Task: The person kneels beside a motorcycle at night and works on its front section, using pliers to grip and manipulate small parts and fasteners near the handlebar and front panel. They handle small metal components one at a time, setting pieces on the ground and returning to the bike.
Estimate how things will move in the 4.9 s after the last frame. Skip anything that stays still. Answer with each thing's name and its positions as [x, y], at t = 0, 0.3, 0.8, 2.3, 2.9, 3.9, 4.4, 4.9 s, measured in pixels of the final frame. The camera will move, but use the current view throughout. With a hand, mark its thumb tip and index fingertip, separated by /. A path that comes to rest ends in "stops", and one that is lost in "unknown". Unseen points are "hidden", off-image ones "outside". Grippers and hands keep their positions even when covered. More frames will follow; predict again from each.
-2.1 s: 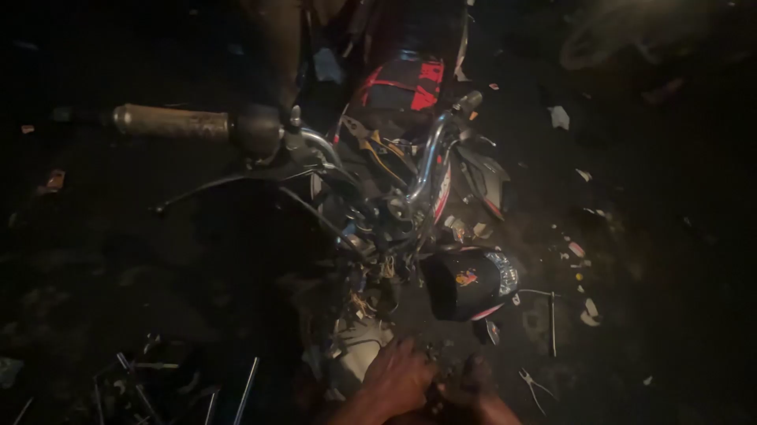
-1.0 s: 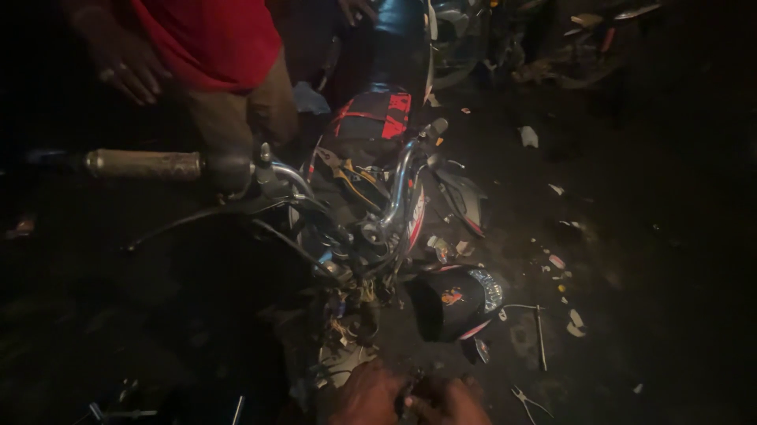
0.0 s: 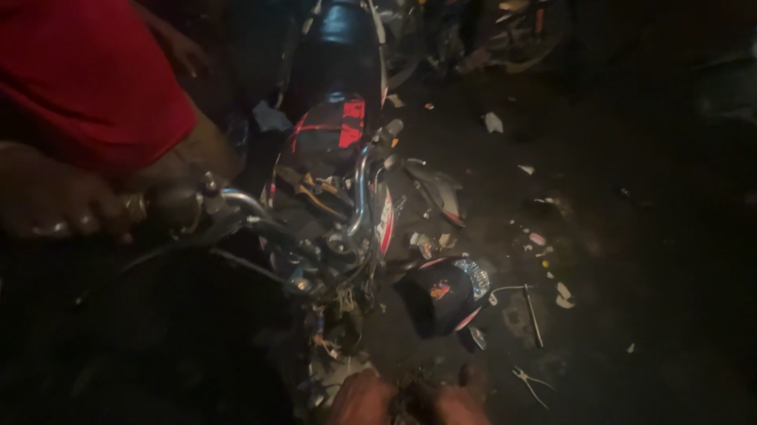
black switch assembly with wires: [409, 410] [407, 411] [410, 407] [415, 402] [417, 407] [415, 405] [412, 407] [400, 389]
left hand: [397, 401]/[399, 382] [408, 421]/[397, 396] [405, 424]/[403, 399] [406, 410]/[409, 394] [422, 422]/[414, 386] outside/[418, 389] outside/[413, 393] [405, 388]/[397, 379]
right hand: outside/[421, 413] [421, 420]/[419, 398] [428, 421]/[426, 400] [421, 405]/[421, 401] [427, 416]/[425, 393] [423, 420]/[430, 396] [421, 420]/[424, 388] [405, 394]/[415, 383]

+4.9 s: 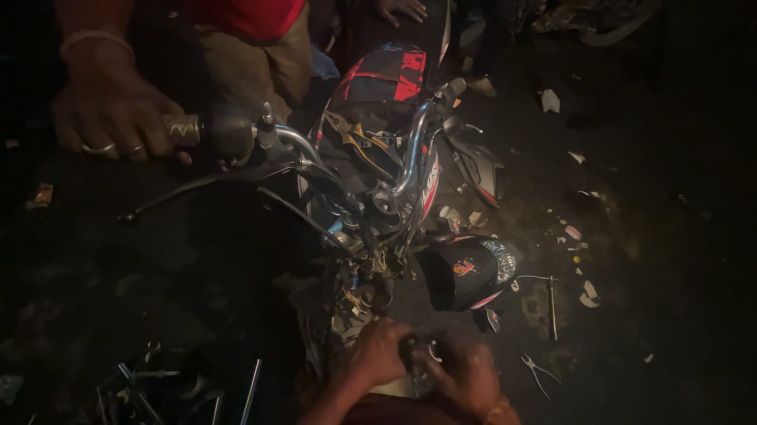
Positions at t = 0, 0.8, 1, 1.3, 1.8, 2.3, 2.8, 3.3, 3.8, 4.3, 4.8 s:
left hand: [416, 352]/[409, 342] [396, 336]/[401, 326] [392, 336]/[403, 324] [405, 340]/[405, 324] [393, 342]/[406, 325] [392, 348]/[410, 331] [397, 349]/[404, 344] [399, 365]/[402, 343] [405, 364]/[403, 352] stops
right hand: [419, 357]/[431, 350] [405, 334]/[423, 344] [406, 336]/[421, 342] [409, 338]/[424, 344] [412, 338]/[429, 345] [423, 343]/[431, 354] [419, 356]/[423, 350] stops

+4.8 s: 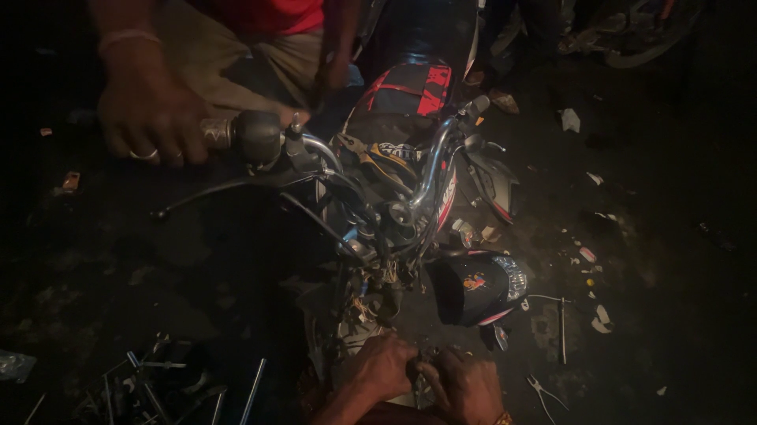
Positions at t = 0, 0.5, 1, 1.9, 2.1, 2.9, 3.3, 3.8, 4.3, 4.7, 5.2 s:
left hand: [406, 376]/[405, 364] [405, 371]/[405, 362] [405, 371]/[410, 357] [403, 369]/[414, 353] [402, 370]/[413, 356] [399, 371]/[413, 360] [398, 371]/[413, 361] [405, 371]/[414, 357] [423, 371]/[412, 366] [420, 372]/[417, 361] [409, 373]/[417, 358]
right hand: [422, 367]/[432, 359] [422, 367]/[437, 362] [422, 365]/[437, 361] [426, 364]/[440, 364] [426, 365]/[440, 366] [441, 375]/[435, 367] [441, 387]/[431, 369] [433, 363]/[437, 372] [432, 366]/[438, 377] [431, 366]/[436, 381] [439, 400]/[431, 369]

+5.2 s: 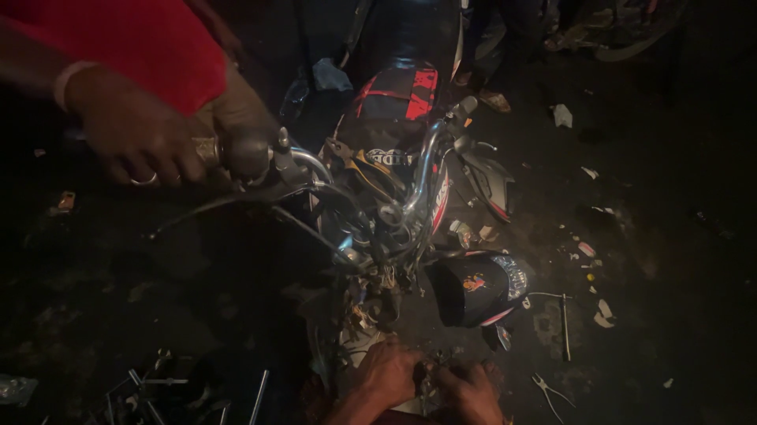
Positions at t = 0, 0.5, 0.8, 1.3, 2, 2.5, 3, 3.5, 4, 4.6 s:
black switch assembly with wires: [423, 374] [425, 375] [424, 374] [425, 373] [424, 372] [427, 373] [429, 374] [433, 376] [431, 385] [467, 398]
left hand: [413, 376]/[420, 360] [408, 380]/[418, 364] [408, 379]/[419, 360] [409, 376]/[416, 363] [410, 375]/[416, 363] [405, 381]/[417, 368] [408, 383]/[413, 374] [405, 385]/[417, 370] [414, 397]/[425, 373] [451, 417]/[457, 388]
right hand: [445, 401]/[436, 371] [445, 389]/[435, 370] [447, 388]/[436, 369] [441, 394]/[433, 367] [438, 388]/[432, 368] [444, 390]/[435, 370] [434, 395]/[437, 374] [442, 395]/[432, 378] [439, 395]/[444, 379] [476, 415]/[473, 404]

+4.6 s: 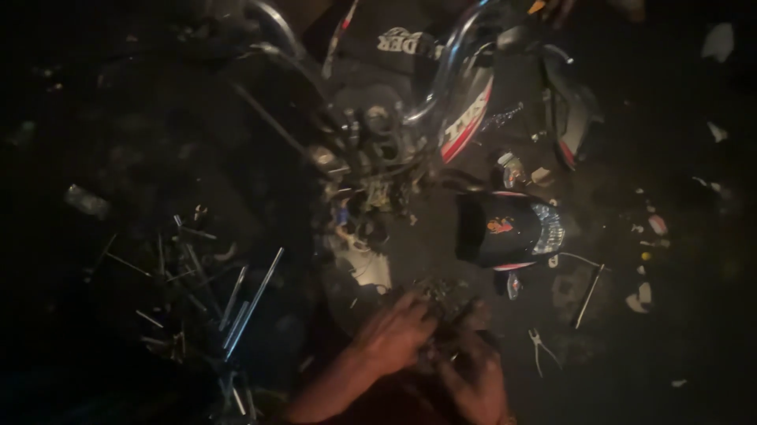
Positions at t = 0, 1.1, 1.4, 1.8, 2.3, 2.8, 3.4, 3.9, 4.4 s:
black switch assembly with wires: [435, 339] [366, 312] [367, 291] [379, 253] [374, 255] [361, 245] [387, 247] [373, 274] [306, 240]
left hand: [415, 350]/[429, 325] [376, 261]/[382, 256] [380, 254]/[387, 249] [367, 260]/[374, 246] [361, 251]/[368, 247] [352, 252]/[364, 249] [365, 257]/[367, 259] [367, 267]/[362, 280] [319, 258]/[322, 261]
right hand: [438, 358]/[439, 347] [362, 353]/[371, 329] [360, 328]/[366, 319] [391, 241]/[394, 241] [372, 239]/[377, 251] [359, 236]/[370, 234] [395, 253]/[402, 244] [376, 264]/[373, 273] [455, 356]/[452, 356]

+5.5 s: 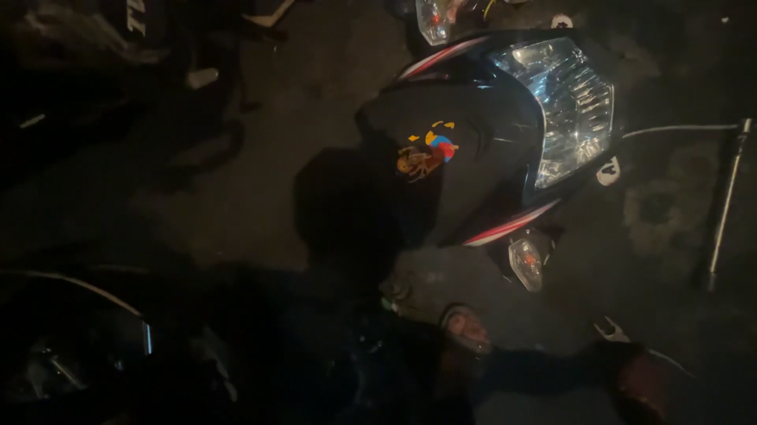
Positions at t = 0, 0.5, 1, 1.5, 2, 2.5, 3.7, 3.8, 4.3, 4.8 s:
silver metal pliers: [633, 347] [567, 387] outside outside outside outside outside outside outside outside

